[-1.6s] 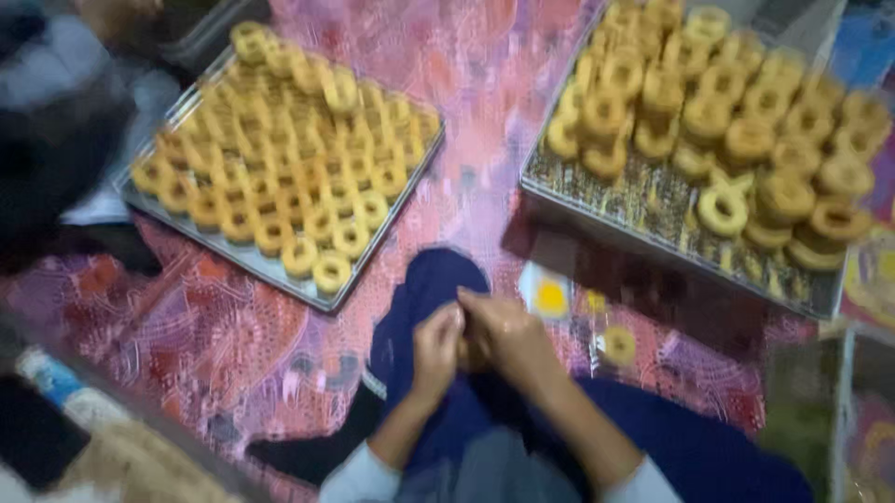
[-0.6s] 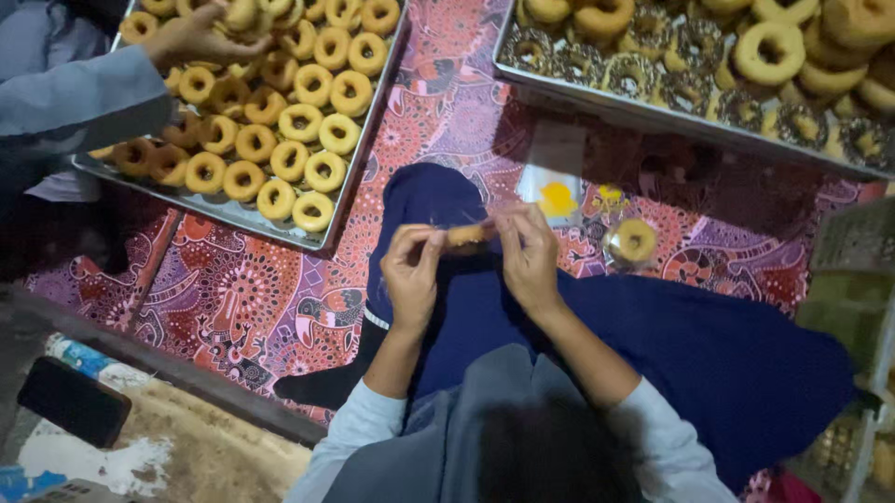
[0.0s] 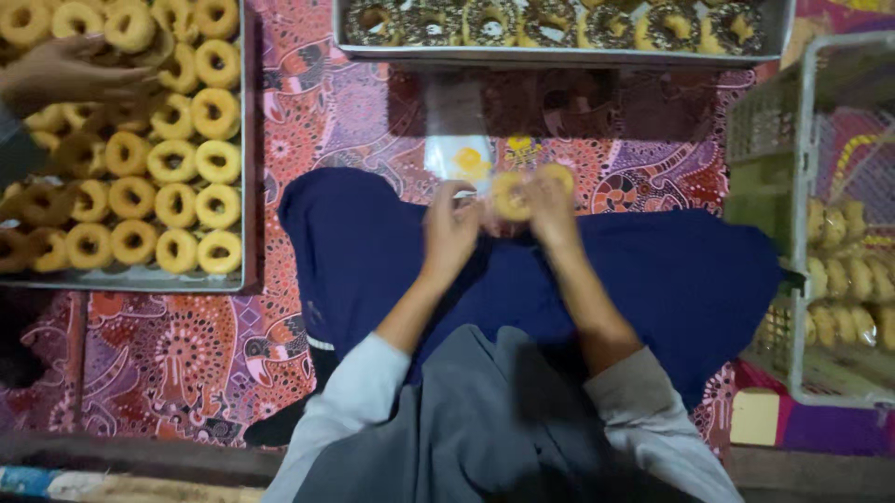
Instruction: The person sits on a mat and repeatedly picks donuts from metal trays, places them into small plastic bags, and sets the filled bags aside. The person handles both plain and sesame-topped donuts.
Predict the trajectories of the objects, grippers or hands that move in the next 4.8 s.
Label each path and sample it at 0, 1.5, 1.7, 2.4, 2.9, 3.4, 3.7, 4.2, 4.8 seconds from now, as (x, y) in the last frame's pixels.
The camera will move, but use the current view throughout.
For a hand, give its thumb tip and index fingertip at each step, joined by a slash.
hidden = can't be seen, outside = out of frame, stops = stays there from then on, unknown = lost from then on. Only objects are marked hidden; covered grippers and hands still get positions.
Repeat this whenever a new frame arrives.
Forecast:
bagged donut: (510, 197) (524, 151) (579, 132) (617, 137) (600, 137) (565, 157) (572, 163) outside hidden
bagged donut: (555, 182) hidden hidden (528, 155) (549, 166) (538, 167) (568, 183) outside hidden
left hand: (474, 204)/(468, 195) (512, 135)/(521, 127) (552, 107)/(552, 98) (524, 159)/(531, 133) (543, 164)/(539, 139) (550, 169)/(522, 113) (578, 168)/(552, 101) (570, 181)/(559, 151) (440, 140)/(431, 131)
right hand: (522, 183)/(518, 183) (624, 137)/(653, 115) (589, 143)/(588, 121) (633, 142)/(614, 114) (631, 145)/(605, 132) (599, 164)/(617, 134) (582, 173)/(598, 128) outside (781, 243)/(785, 243)

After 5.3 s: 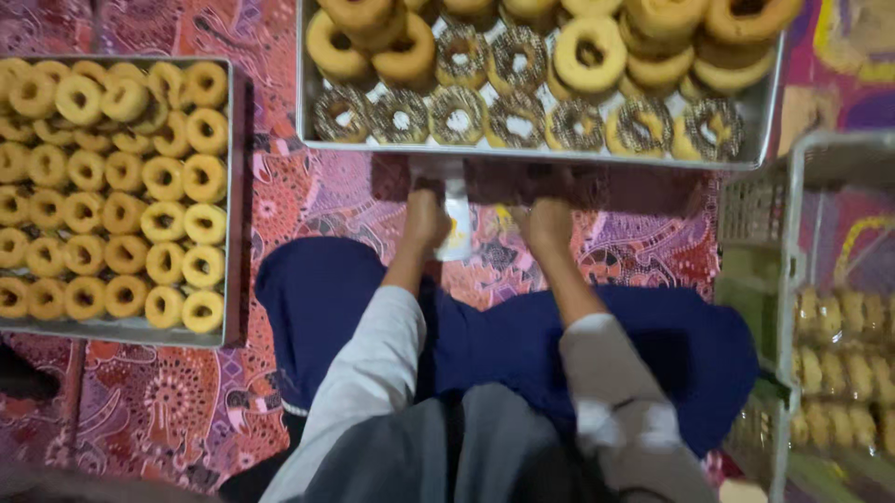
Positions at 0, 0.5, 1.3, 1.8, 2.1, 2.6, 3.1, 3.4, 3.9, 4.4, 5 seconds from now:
clear bag with yellow logo: (503, 221) (521, 250) (475, 231) (448, 266) (426, 211) (371, 195) (297, 154) (307, 160) (344, 192) (354, 329) hidden
sprinkle-topped donut: hidden hidden hidden hidden hidden hidden outside (380, 193) (356, 186) (361, 322) hidden
left hand: (441, 210)/(441, 197) (493, 203)/(493, 199) (458, 286)/(431, 249) (437, 258)/(438, 248) (420, 233)/(418, 223) (330, 186)/(326, 166) (246, 157)/(261, 136) (259, 169)/(272, 140) (363, 266)/(347, 202) (321, 346)/(328, 333) (338, 341)/(341, 328)
right hand: (511, 208)/(538, 209) (527, 250)/(529, 247) (489, 244)/(493, 224) (470, 264)/(465, 250) (464, 266)/(457, 239) (392, 245)/(374, 216) (326, 3)/outside (328, 243)/(348, 158) (365, 238)/(365, 186) (364, 335)/(365, 317) (324, 339)/(292, 319)

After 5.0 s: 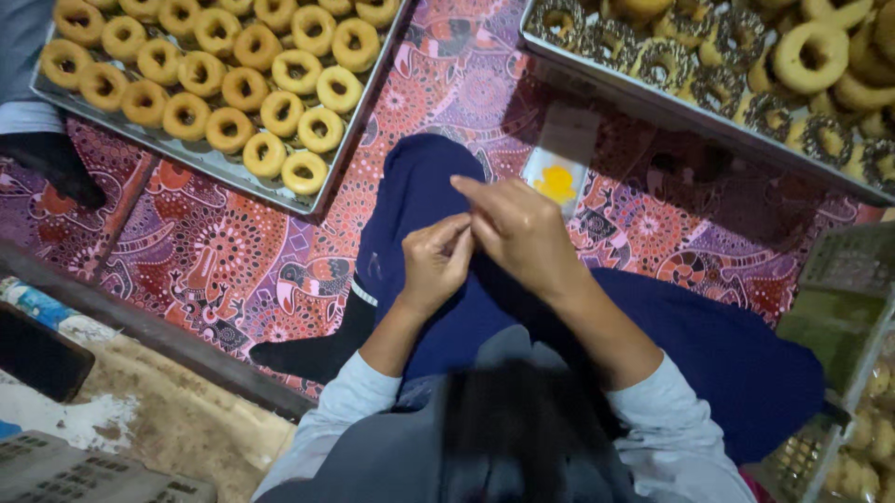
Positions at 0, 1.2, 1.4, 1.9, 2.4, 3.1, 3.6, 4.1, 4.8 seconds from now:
clear bag with yellow logo: hidden (448, 202) (454, 183) (551, 196) hidden hidden (618, 212) stops
sprinkle-topped donut: hidden (448, 204) (454, 184) (551, 196) hidden hidden (618, 212) stops
clear bag with yellow logo: hidden hidden hidden hidden (551, 182) (599, 105) (495, 76) (487, 38) (542, 103)
sprinkle-topped donut: hidden hidden hidden hidden hidden hidden outside (559, 57) (578, 108)
left hand: (466, 220)/(471, 210) (408, 178)/(431, 178) (421, 181)/(426, 185) (525, 199)/(520, 194) (553, 161)/(559, 156) (592, 160)/(594, 129) (461, 50)/(469, 42) (442, 24)/(475, 1) (560, 196)/(543, 128)
right hand: (481, 202)/(468, 169) (475, 196)/(463, 186) (482, 177)/(474, 176) (558, 192)/(568, 177) (608, 166)/(619, 170) (589, 163)/(587, 136) outside (549, 125)/(576, 76) (563, 154)/(581, 99)

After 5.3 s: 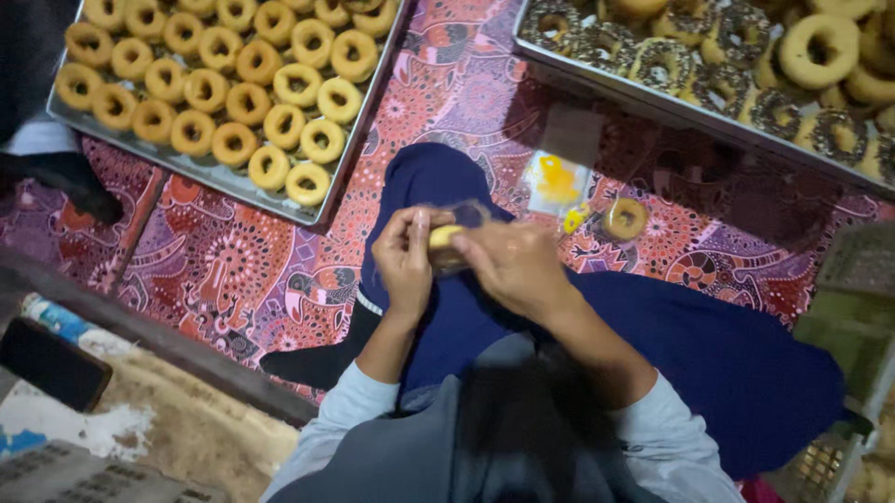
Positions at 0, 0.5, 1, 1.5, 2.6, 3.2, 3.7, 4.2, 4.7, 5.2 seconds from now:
clear bag with yellow logo: (450, 238) (442, 224) (435, 210) (427, 198) (479, 81) (450, 182) (457, 205) (640, 198) stops
sprinkle-topped donut: (447, 243) (442, 228) (436, 213) (431, 199) (479, 81) (450, 185) (457, 205) (640, 198) stops
clear bag with yellow logo: (573, 222) (573, 222) (573, 222) (573, 222) (573, 222) (573, 222) (573, 222) (573, 222) (569, 187) (586, 180)
left hand: (425, 212)/(436, 211) (443, 229)/(449, 215) (454, 222)/(461, 210) (440, 215)/(409, 184) (425, 135)/(419, 119) (420, 163)/(427, 161) (429, 208)/(427, 220) (548, 185)/(531, 159) (558, 185)/(557, 158) (573, 166)/(576, 162)
right hand: (458, 240)/(460, 234) (454, 201)/(444, 152) (467, 219)/(456, 183) (469, 232)/(465, 204) (478, 88)/(483, 58) (468, 154)/(450, 147) (489, 213)/(491, 216) (656, 194)/(669, 188) (573, 199)/(577, 191) (597, 178)/(595, 167)

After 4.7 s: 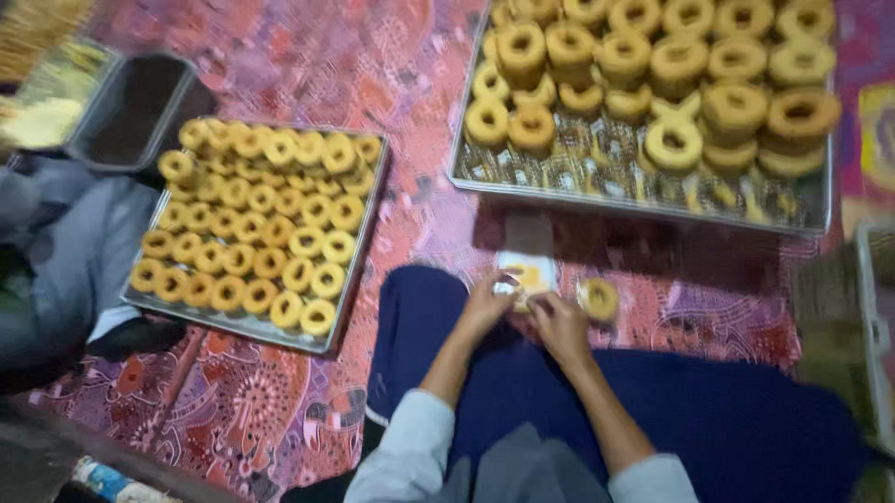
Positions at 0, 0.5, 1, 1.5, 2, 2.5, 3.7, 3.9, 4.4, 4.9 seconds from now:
clear bag with yellow logo: (522, 293) (531, 280) (526, 243) (509, 201) (489, 212) (501, 220) (452, 334) (434, 342) (435, 338) (439, 331)
sprinkle-topped donut: (531, 127) (531, 127) (531, 127) (531, 127) (545, 105) (509, 244) (449, 340) (430, 354) (434, 348) (439, 335)
left hand: (519, 295)/(515, 273) (521, 275)/(523, 272) (542, 275)/(543, 264) (502, 203)/(494, 188) (482, 201)/(478, 196) (482, 203)/(476, 194) (439, 326)/(443, 319) (420, 320)/(428, 319) (413, 326)/(419, 317) (391, 317)/(412, 310)
right hand: (531, 304)/(534, 297) (547, 284)/(543, 275) (549, 272)/(541, 257) (510, 239)/(508, 229) (533, 124)/(562, 69) (518, 265)/(531, 220) (474, 331)/(472, 316) (438, 345)/(438, 341) (475, 306)/(469, 281) (458, 315)/(447, 310)

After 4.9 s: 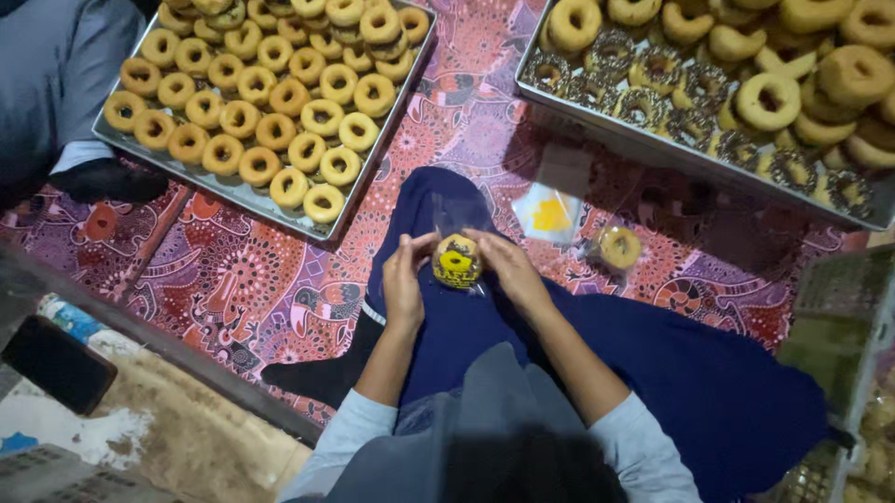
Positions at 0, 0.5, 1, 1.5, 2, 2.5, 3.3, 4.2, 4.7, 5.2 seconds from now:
clear bag with yellow logo: (618, 247) (618, 247) (647, 236) (753, 265) hidden hidden hidden hidden hidden hidden
sprinkle-topped donut: (618, 247) (618, 247) (647, 236) (753, 265) hidden hidden hidden hidden hidden hidden
clear bag with yellow logo: (457, 257) (453, 252) (631, 240) (761, 282) hidden hidden hidden hidden hidden hidden
sprinkle-topped donut: (457, 261) (452, 252) (631, 240) (761, 282) hidden hidden hidden hidden hidden hidden
clear bag with yellow logo: hidden hidden hidden hidden hidden (594, 265) (630, 195) (592, 143) (523, 140) (506, 151)
left hand: (410, 234)/(432, 231) (425, 252)/(425, 265) (620, 230)/(608, 221) (643, 244)/(642, 220) (577, 244)/(584, 234) (582, 249)/(582, 248) (624, 221)/(620, 165) (577, 156)/(579, 143) (493, 120)/(483, 115) (459, 135)/(481, 130)
right hand: (479, 243)/(465, 236) (482, 251)/(484, 259) (647, 235)/(647, 236) (781, 283)/(774, 261) (872, 323)/(887, 320) (627, 265)/(639, 243) (637, 190)/(640, 176) (599, 169)/(597, 144) (579, 78)/(587, 73) (576, 74)/(600, 31)

